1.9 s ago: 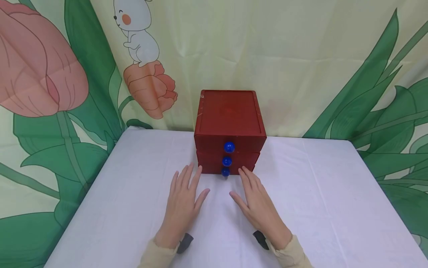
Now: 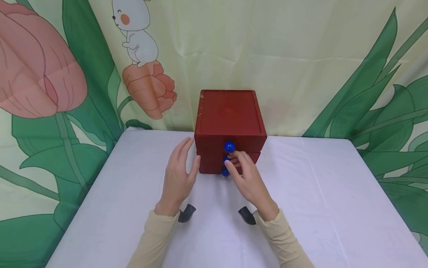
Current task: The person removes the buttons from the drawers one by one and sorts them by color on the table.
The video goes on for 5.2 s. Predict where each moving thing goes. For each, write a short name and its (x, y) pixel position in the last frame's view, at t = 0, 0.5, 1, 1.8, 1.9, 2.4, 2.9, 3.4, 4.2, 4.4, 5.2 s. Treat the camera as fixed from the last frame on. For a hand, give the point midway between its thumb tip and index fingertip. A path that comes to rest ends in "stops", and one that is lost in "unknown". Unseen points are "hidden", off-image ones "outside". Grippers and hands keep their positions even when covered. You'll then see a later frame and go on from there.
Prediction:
red drawer with blue knob: (230, 144) (230, 144) (230, 144) (230, 143) (230, 143) (230, 143) (231, 146) (231, 151) (232, 159) (232, 160) (232, 167)
left hand: (198, 148) (200, 138) (201, 129) (202, 121) stops
right hand: (228, 160) (229, 155) (230, 153) (228, 149) (228, 148) (228, 149) (228, 151) (228, 157) (229, 166) (230, 167) (230, 175)

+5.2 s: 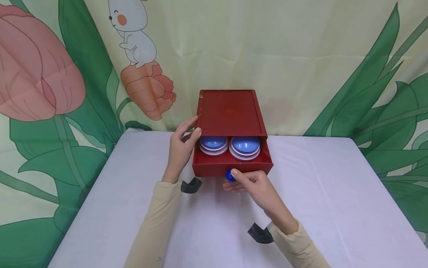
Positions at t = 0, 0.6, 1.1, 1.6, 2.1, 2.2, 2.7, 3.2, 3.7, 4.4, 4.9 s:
red drawer with blue knob: (232, 168) (233, 174) (233, 179) (234, 184) (235, 190) (235, 191) (233, 194) stops
right hand: (230, 176) (231, 183) (231, 188) (231, 194) (232, 201) (232, 203) (231, 208) (230, 210) (233, 208) (245, 208) (254, 201)

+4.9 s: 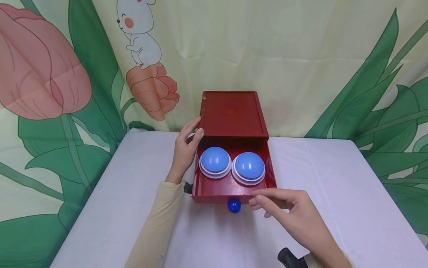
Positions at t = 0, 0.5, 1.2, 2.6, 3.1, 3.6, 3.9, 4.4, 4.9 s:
blue button with white base: (249, 167) (249, 167) (249, 167) (248, 168) (248, 168) (248, 168) (248, 165) (248, 159) (253, 155)
right hand: (256, 199) (261, 182) (252, 169) (246, 169) (245, 171) (245, 171) (246, 168) (245, 164) (251, 160)

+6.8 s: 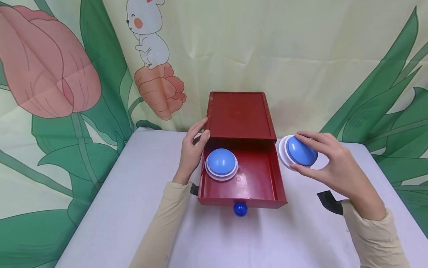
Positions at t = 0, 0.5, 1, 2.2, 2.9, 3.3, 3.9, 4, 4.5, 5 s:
blue button with white base: (298, 152) (300, 153) (294, 160) (285, 169) (284, 173) stops
right hand: (298, 155) (300, 155) (292, 161) (281, 168) (279, 172) (279, 172) (279, 170) (280, 169) (283, 162) (284, 153)

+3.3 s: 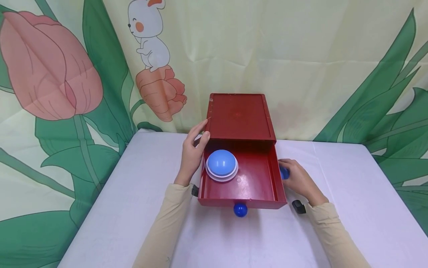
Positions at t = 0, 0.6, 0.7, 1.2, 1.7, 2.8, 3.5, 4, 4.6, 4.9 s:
right hand: (279, 172) (280, 171) (280, 170) (283, 163) (284, 154) (279, 146) (259, 148) (245, 147) (232, 155) (229, 159)

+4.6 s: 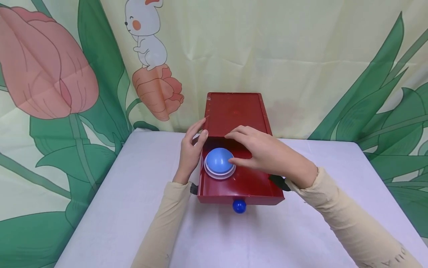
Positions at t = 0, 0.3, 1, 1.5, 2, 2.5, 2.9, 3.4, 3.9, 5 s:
blue button with white base: (219, 162) (219, 162) (219, 162) (219, 163) (220, 163) (223, 161) (228, 159) (234, 155) (242, 153) (262, 147)
right hand: (230, 152) (227, 156) (221, 162) (219, 164) (218, 165) (222, 165) (226, 162) (234, 159) (243, 157) (266, 151)

